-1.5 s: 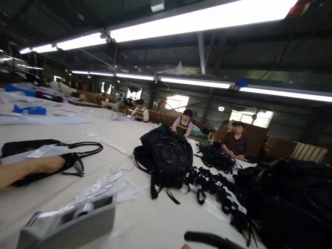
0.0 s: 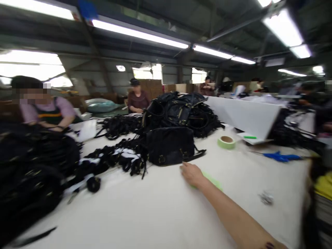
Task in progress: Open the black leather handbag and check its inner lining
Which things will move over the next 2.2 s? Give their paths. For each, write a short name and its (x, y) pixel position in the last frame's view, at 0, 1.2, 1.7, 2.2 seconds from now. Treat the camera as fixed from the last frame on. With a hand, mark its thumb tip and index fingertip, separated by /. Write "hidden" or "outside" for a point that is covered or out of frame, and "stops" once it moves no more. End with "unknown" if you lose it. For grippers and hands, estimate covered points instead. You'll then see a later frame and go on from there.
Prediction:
black leather handbag with gold buckles: (170, 146) (172, 147) (145, 151) (102, 233)
right hand: (183, 169)/(182, 169) (182, 137)/(191, 133) (154, 129)/(156, 119) (135, 171)/(138, 168)

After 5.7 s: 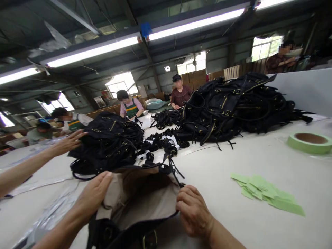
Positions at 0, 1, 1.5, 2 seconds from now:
black leather handbag with gold buckles: (137, 207) (144, 210) (153, 203) (153, 208)
right hand: (180, 211)/(178, 212) (166, 176)/(168, 179) (123, 234)/(127, 226) (182, 177)/(180, 177)

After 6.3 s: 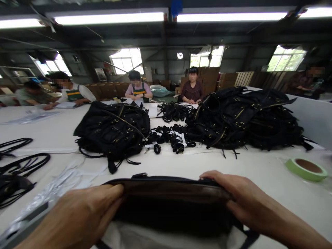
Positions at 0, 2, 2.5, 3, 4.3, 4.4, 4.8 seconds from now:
black leather handbag with gold buckles: (171, 213) (176, 186) (176, 186) (180, 180) (186, 213) (184, 216) (172, 222)
left hand: (121, 201)/(115, 211) (80, 244)/(79, 246) unknown

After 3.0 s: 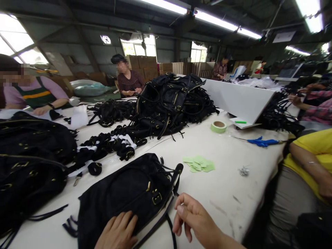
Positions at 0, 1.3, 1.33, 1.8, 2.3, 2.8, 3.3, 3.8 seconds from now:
black leather handbag with gold buckles: (127, 199) outside outside outside outside outside outside outside
right hand: (177, 203)/(177, 209) outside outside (107, 243)/(104, 243) (105, 248)/(101, 248) outside outside outside

